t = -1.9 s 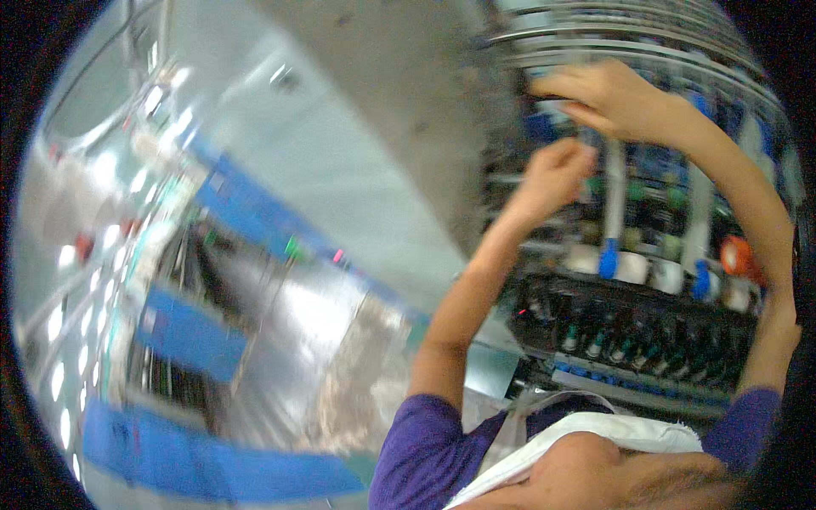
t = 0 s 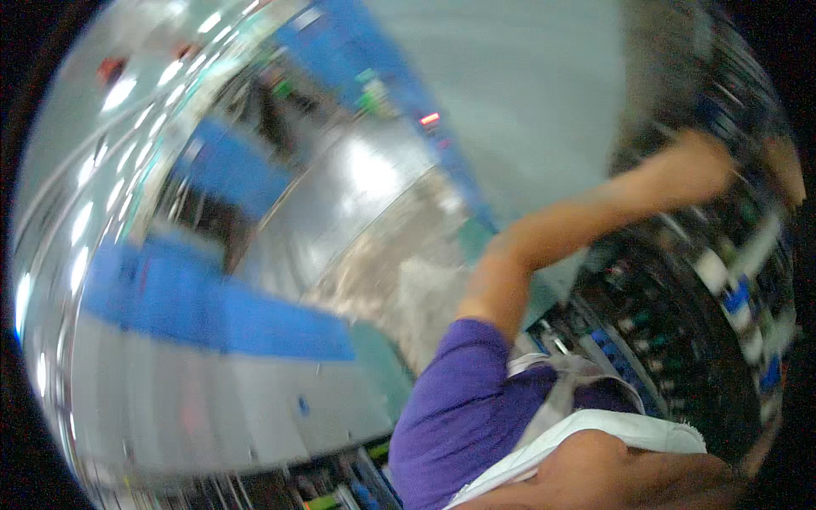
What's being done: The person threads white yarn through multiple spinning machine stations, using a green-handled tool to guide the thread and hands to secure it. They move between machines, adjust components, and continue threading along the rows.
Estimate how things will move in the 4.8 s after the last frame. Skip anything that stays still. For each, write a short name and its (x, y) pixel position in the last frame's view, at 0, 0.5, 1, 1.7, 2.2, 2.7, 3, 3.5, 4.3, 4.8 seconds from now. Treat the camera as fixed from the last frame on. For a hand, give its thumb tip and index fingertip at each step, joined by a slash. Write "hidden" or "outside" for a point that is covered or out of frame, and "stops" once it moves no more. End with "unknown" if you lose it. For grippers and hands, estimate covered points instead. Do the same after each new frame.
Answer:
white roving strand: hidden (711, 171) (709, 163) (709, 169) (725, 159) (738, 149) (739, 158) (721, 174) (722, 177) (712, 162)
left hand: (708, 175)/(706, 168) (672, 162)/(673, 162) (677, 164)/(676, 159) (679, 174)/(678, 169) (700, 144)/(706, 139) (728, 138)/(725, 156) (733, 155)/(726, 157) (725, 221)/(730, 215) (707, 176)/(704, 172) (685, 141)/(692, 151)

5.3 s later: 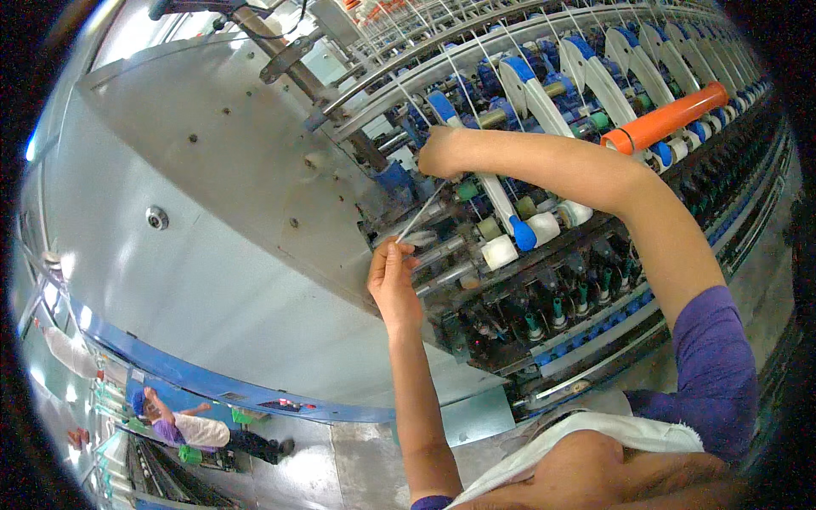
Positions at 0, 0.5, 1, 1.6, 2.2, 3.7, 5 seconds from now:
white roving strand: (420, 214) (415, 212) (400, 214) (420, 203) (424, 204) hidden hidden
left hand: (389, 247)/(395, 237) (379, 243)/(389, 240) (359, 228)/(376, 223) (376, 202)/(388, 206) (382, 210)/(393, 214) (572, 386)/(576, 388) (796, 298)/(794, 298)
right hand: (456, 172)/(447, 168) (453, 163)/(442, 163) (535, 252)/(525, 242) (535, 395)/(528, 393) (540, 409)/(533, 406) (663, 424)/(662, 422) unknown

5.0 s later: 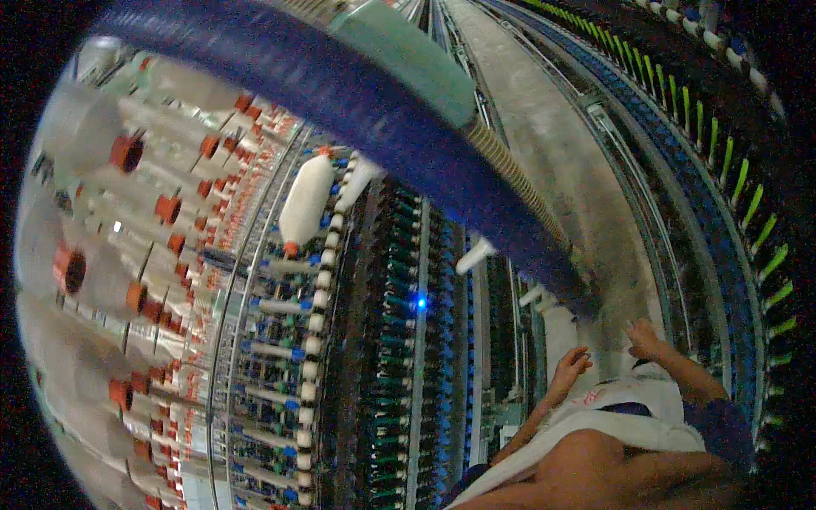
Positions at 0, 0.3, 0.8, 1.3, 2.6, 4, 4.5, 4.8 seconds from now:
large white roving bobbin with orange core: (306, 201) (306, 201) (306, 201) (306, 201) (310, 198) (317, 166) stops
left hand: (587, 356)/(588, 348) (617, 297)/(617, 291) (590, 243)/(589, 239) (557, 227)/(553, 225) (510, 260)/(504, 267) (287, 285)/(283, 290) (280, 281)/(271, 277) (281, 283)/(279, 280)
right hand: (631, 345)/(627, 328) (638, 291)/(634, 282) (610, 243)/(608, 241) (553, 210)/(549, 211) (344, 151)/(332, 149) (322, 147)/(306, 144) (292, 259)/(276, 259) (295, 263)/(289, 267)

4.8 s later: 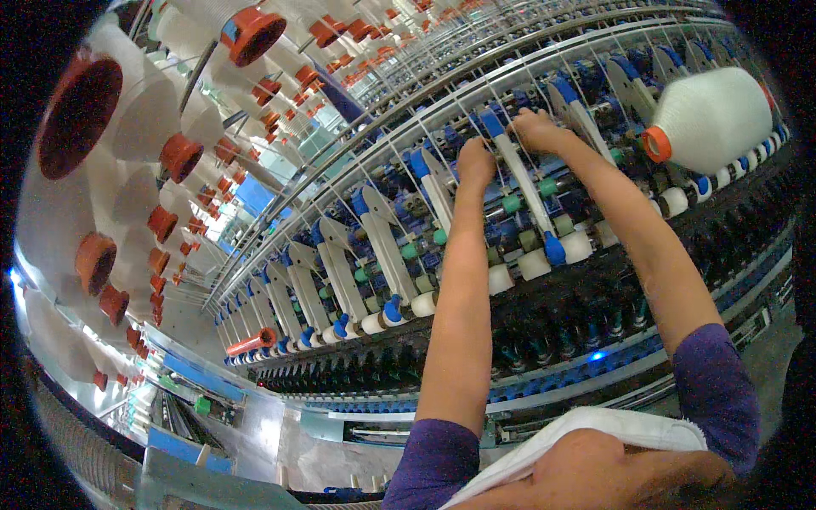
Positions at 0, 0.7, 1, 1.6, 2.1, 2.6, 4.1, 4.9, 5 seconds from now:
left hand: (487, 153)/(488, 144) (514, 224)/(490, 202) (517, 211)/(489, 193) (523, 222)/(491, 186) (521, 209)/(493, 191) (520, 221)/(487, 191) (509, 238)/(517, 226) stops
right hand: (532, 145)/(520, 138) (566, 188)/(562, 159) (555, 191)/(555, 159) (562, 197)/(547, 161) (555, 179)/(555, 144) (563, 185)/(559, 149) (561, 207)/(559, 205) (575, 212)/(560, 202) (572, 214)/(556, 205)

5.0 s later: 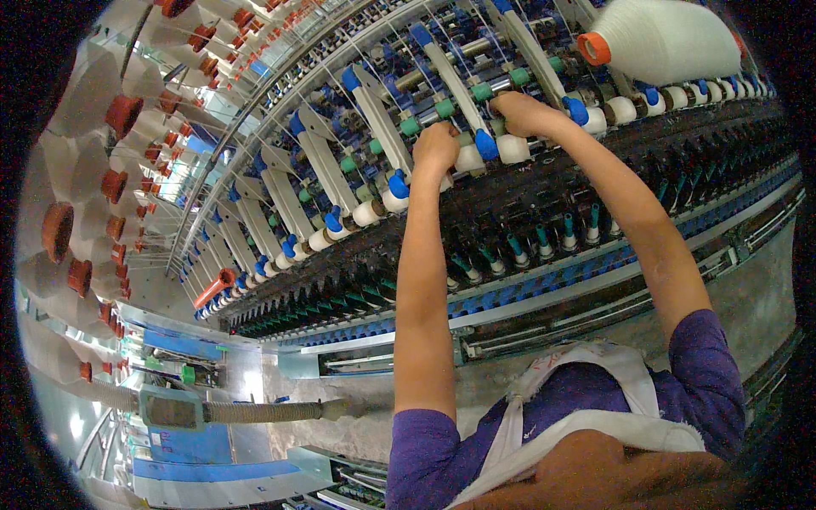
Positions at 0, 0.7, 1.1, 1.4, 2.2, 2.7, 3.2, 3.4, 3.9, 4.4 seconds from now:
green spindle tube with white yarn: (518, 250) (518, 250) (524, 236) (528, 227) (538, 204) (543, 304) (546, 329) (543, 326) (544, 327) (518, 321)
left hand: (448, 141)/(453, 133) (449, 148)/(447, 132) (563, 256)/(553, 239) (562, 243)/(539, 227) (545, 193)/(523, 190) (518, 255)/(535, 258) (538, 346)/(535, 309) (521, 342)/(524, 307) (533, 339)/(543, 313) (520, 326)/(525, 304)
right hand: (514, 121)/(497, 113) (509, 122)/(492, 109) (515, 104)/(501, 93) (521, 106)/(506, 93) (624, 263)/(617, 257) (556, 311)/(539, 311) (556, 343)/(539, 325) (560, 329)/(557, 316) (557, 333)/(562, 330) (587, 275)/(584, 285)

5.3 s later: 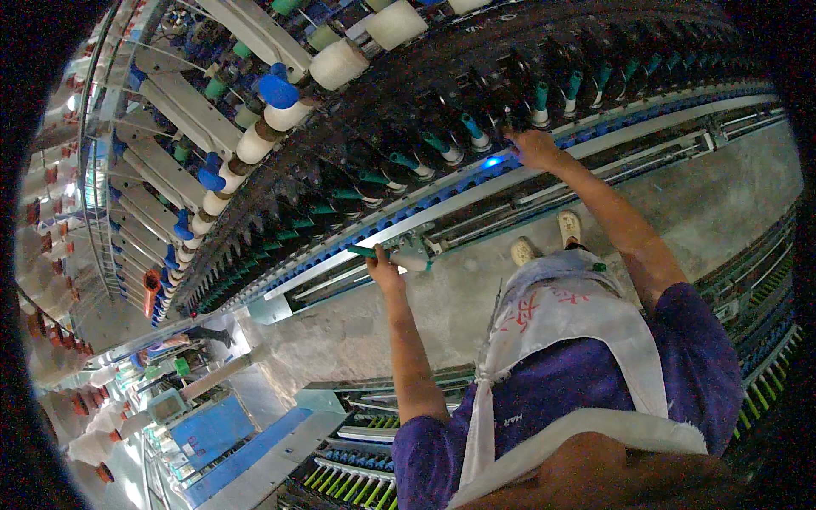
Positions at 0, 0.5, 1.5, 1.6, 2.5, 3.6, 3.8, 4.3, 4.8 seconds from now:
green spindle tube with white yarn: (390, 256) (394, 239) (505, 109) (504, 111) (505, 113) (499, 113) (501, 112) (503, 113) (508, 114)
left hand: (376, 245)/(377, 246) (397, 234)/(387, 230) (513, 107)/(496, 102) (514, 111)/(497, 105) (511, 114)/(490, 103) (512, 117)/(491, 110) (510, 115)/(492, 110) (511, 112)/(492, 104) (535, 146)/(507, 126)
right hand: (514, 150)/(501, 131) (532, 144)/(529, 135) (540, 44)/(514, 52) (551, 43)/(525, 53) (615, 83)/(598, 99) (634, 114)/(614, 115) (642, 123)/(623, 125) (605, 88)/(582, 99) (526, 51)/(523, 56)

